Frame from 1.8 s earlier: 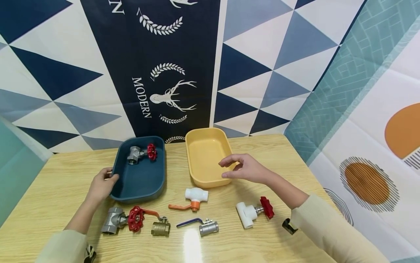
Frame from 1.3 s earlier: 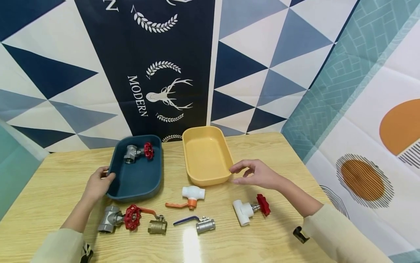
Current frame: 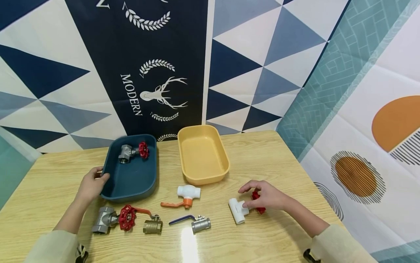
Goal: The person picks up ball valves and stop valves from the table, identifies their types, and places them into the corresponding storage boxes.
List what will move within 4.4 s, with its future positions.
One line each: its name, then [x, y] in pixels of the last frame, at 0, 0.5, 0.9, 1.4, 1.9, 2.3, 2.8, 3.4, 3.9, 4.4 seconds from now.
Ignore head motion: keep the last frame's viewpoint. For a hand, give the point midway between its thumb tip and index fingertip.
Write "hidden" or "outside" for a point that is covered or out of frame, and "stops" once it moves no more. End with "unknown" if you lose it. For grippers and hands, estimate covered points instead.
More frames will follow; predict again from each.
white plastic stop valve with red handwheel: [245, 208] [244, 207] [244, 207] [244, 207] [244, 206] [243, 206] [241, 199] [234, 190] [230, 187] [226, 182]
right hand: [248, 199] [248, 206] [248, 208] [248, 209] [249, 209] [247, 209] [244, 202] [238, 193] [234, 189] [230, 185]

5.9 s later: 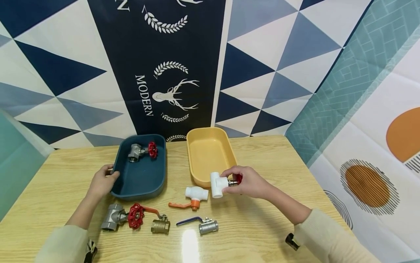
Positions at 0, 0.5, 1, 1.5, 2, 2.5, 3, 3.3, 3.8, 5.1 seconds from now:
white plastic stop valve with red handwheel: [225, 183] [221, 181] [219, 180] [213, 176] [209, 175] [207, 173] [204, 171] [203, 171] [202, 170] [195, 166]
right hand: [229, 185] [225, 184] [223, 181] [217, 179] [212, 178] [210, 175] [207, 174] [206, 172] [205, 172] [199, 168]

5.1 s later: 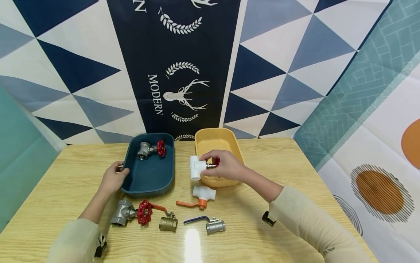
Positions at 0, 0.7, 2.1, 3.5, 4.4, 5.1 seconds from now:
white plastic stop valve with red handwheel: [204, 166] [203, 165] [196, 162] [187, 159] [180, 159] [175, 158]
right hand: [208, 168] [207, 167] [198, 164] [189, 161] [183, 160] [178, 159]

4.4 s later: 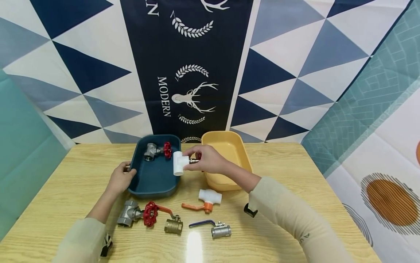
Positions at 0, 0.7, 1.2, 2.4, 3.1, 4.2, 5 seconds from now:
white plastic stop valve with red handwheel: [187, 161] [182, 160] [179, 158] [173, 157] [166, 156] [159, 156] [156, 158]
right hand: [190, 163] [185, 161] [182, 160] [176, 158] [169, 157] [162, 157] [160, 159]

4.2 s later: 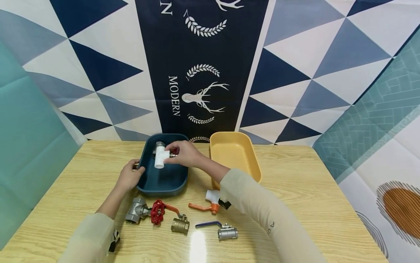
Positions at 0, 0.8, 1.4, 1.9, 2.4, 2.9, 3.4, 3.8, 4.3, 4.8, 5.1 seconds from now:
white plastic stop valve with red handwheel: [168, 155] [165, 157] [163, 158] [162, 160] [161, 160] [160, 161] [159, 161] stops
right hand: [171, 156] [169, 158] [167, 159] [166, 162] [165, 162] [164, 162] [162, 162] stops

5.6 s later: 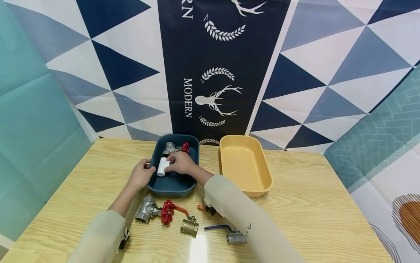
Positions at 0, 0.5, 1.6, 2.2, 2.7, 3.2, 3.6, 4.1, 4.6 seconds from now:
right hand: [172, 166] [172, 166] [173, 166] [175, 165] [177, 160] [180, 159] [181, 161] [180, 167] [182, 171]

